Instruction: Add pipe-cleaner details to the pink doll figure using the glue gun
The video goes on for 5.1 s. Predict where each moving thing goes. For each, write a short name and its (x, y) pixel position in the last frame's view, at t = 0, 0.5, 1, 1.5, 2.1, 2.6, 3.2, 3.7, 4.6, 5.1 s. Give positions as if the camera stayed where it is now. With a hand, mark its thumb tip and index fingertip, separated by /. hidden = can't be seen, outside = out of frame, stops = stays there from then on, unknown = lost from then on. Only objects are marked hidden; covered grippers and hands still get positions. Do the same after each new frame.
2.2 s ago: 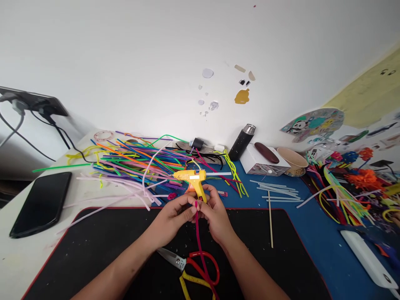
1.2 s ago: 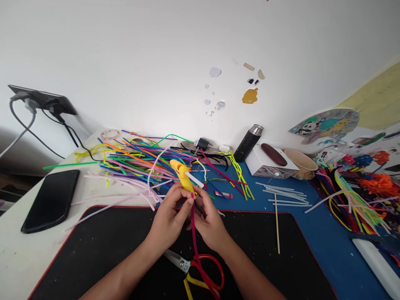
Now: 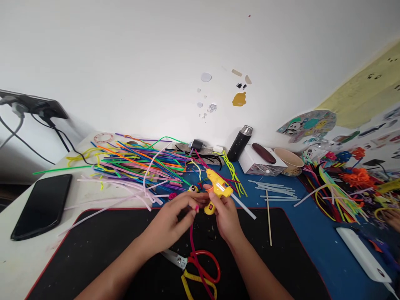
yellow hot glue gun: (218, 187) (215, 199) (213, 203) (212, 204) (212, 204) (212, 204) (211, 207) (211, 207) (246, 203) (243, 203)
long magenta pipe cleaner: (193, 245) (190, 238) (189, 239) (189, 239) (189, 239) (189, 239) (189, 240) (189, 240) (190, 217) (195, 225)
left hand: (196, 209)/(199, 213) (189, 191)/(185, 195) (190, 191)/(186, 194) (190, 192)/(187, 196) (190, 192)/(186, 195) (190, 192)/(187, 195) (189, 191)/(186, 194) (189, 191)/(186, 194) (173, 181)/(170, 183) (180, 186)/(178, 189)
right hand: (210, 192)/(203, 187) (208, 203)/(201, 208) (204, 206)/(200, 217) (202, 207)/(202, 220) (202, 208)/(204, 223) (202, 208)/(205, 224) (202, 211)/(205, 228) (202, 212)/(204, 227) (247, 196)/(232, 201) (246, 196)/(232, 203)

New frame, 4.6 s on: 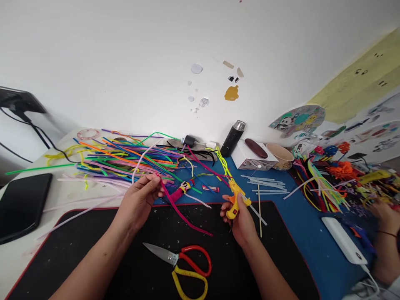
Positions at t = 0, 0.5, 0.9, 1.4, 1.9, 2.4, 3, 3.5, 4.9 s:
yellow hot glue gun: (237, 197) (234, 198) (229, 196) (227, 194) stops
long magenta pipe cleaner: (179, 214) (184, 222) (185, 223) (187, 225) (188, 233) (187, 224) (195, 214) (195, 218) (191, 214)
small magenta pipe-cleaner piece: hidden hidden hidden hidden hidden hidden (164, 192) (163, 194) (177, 190)
left hand: (162, 178)/(158, 181) (169, 183)/(167, 186) (171, 184)/(168, 187) (174, 186)/(171, 189) (181, 192)/(177, 195) (180, 191)/(177, 195) (161, 184)/(162, 185) (163, 192)/(164, 193) (179, 190)/(178, 186)
right hand: (238, 190)/(224, 197) (237, 191)/(224, 198) (236, 198)/(228, 209) (218, 213)/(218, 213) (198, 202)/(196, 201) (176, 196)/(175, 198) (189, 182)/(187, 187) (186, 188)/(185, 194) (183, 192)/(181, 195)

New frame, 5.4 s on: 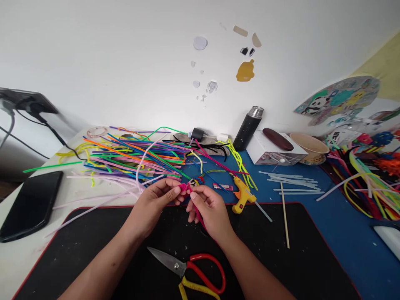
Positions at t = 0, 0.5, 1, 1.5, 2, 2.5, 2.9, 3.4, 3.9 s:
long magenta pipe cleaner: (200, 218) (199, 219) (198, 219) (198, 220) (197, 220) (196, 219) (195, 217) (194, 217) (185, 205)
right hand: (191, 192)/(189, 195) (190, 192)/(187, 194) (189, 194)/(187, 194) (187, 194)/(186, 196) (187, 195)/(185, 196) (186, 196)/(184, 196) (187, 195)/(185, 195) (185, 198)/(182, 196) (183, 200)/(181, 197)

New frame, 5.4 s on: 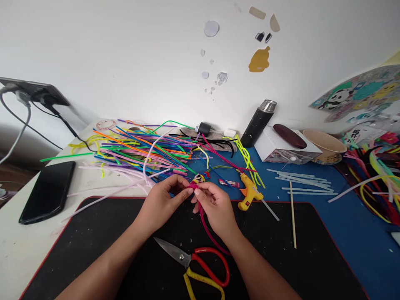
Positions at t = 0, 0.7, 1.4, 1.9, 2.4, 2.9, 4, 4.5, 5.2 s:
long magenta pipe cleaner: (204, 223) (205, 223) (205, 223) (205, 220) (200, 210) (192, 195) (187, 193) (183, 185) (195, 205)
small magenta pipe-cleaner piece: (193, 187) (190, 187) (191, 187) (191, 187) (190, 187) (186, 183) (181, 180) (167, 171) (174, 180)
left hand: (194, 188)/(190, 190) (188, 181)/(187, 184) (192, 188)/(191, 184) (193, 188)/(192, 188) (190, 186)/(188, 186) (188, 182)/(184, 181) (184, 180)/(180, 178) (167, 171)/(164, 170) (176, 180)/(174, 179)
right hand: (195, 189)/(194, 190) (195, 188)/(195, 190) (194, 189)/(192, 189) (194, 190)/(191, 190) (193, 191)/(189, 190) (192, 193)/(188, 190) (187, 200)/(188, 206) (191, 193)/(190, 197) (200, 187)/(206, 208)

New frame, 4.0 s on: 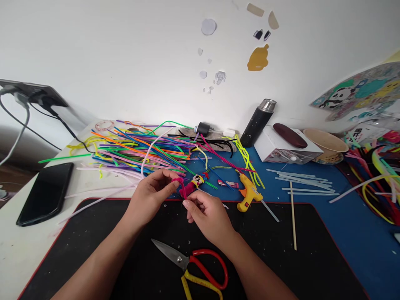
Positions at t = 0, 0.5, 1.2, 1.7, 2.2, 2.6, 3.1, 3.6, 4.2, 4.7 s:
long magenta pipe cleaner: (185, 194) (181, 186) (192, 207) (197, 221) (199, 226) (200, 227) (202, 228) (203, 227) (204, 225) (203, 221)
small magenta pipe-cleaner piece: (178, 181) (164, 172) (171, 182) (184, 192) (188, 195) (188, 193) (189, 191) stops
left hand: (181, 181)/(178, 179) (164, 173)/(161, 171) (173, 182)/(171, 181) (188, 193)/(185, 194) (191, 195)/(189, 196) (191, 194)/(189, 195) (190, 192)/(189, 193) (190, 191)/(187, 192) (191, 191)/(188, 190) (190, 190)/(189, 188)
right hand: (185, 201)/(186, 208) (189, 194)/(188, 198) (198, 189)/(204, 210) (194, 192)/(190, 187) (190, 196)/(191, 199) (191, 195)/(191, 199) (192, 194)/(191, 196) stops

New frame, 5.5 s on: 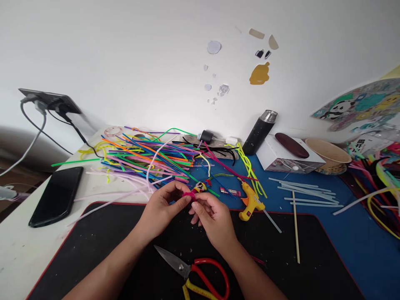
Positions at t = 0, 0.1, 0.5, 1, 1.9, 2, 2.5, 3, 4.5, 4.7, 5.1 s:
long magenta pipe cleaner: (196, 203) (195, 203) (192, 203) (191, 207) (197, 209) (197, 209) (237, 252) (239, 269) (199, 207) (199, 207) (235, 243)
small magenta pipe-cleaner piece: (188, 195) (188, 194) (187, 193) (187, 193) (193, 208) (194, 209) (193, 209) (190, 202) (194, 206) stops
left hand: (192, 195)/(189, 196) (192, 195)/(188, 195) (190, 193)/(187, 193) (186, 193)/(185, 193) (192, 211)/(194, 211) (193, 211)/(194, 211) (197, 213)/(194, 210) (195, 204)/(190, 202) (194, 206)/(195, 207) stops
right hand: (193, 202)/(191, 199) (193, 202)/(190, 199) (190, 205)/(189, 202) (187, 211)/(186, 205) (198, 202)/(199, 208) (198, 200)/(199, 206) (196, 197)/(200, 210) (194, 201)/(193, 212) (199, 200)/(198, 206) (199, 197)/(199, 202) (198, 195)/(200, 204)

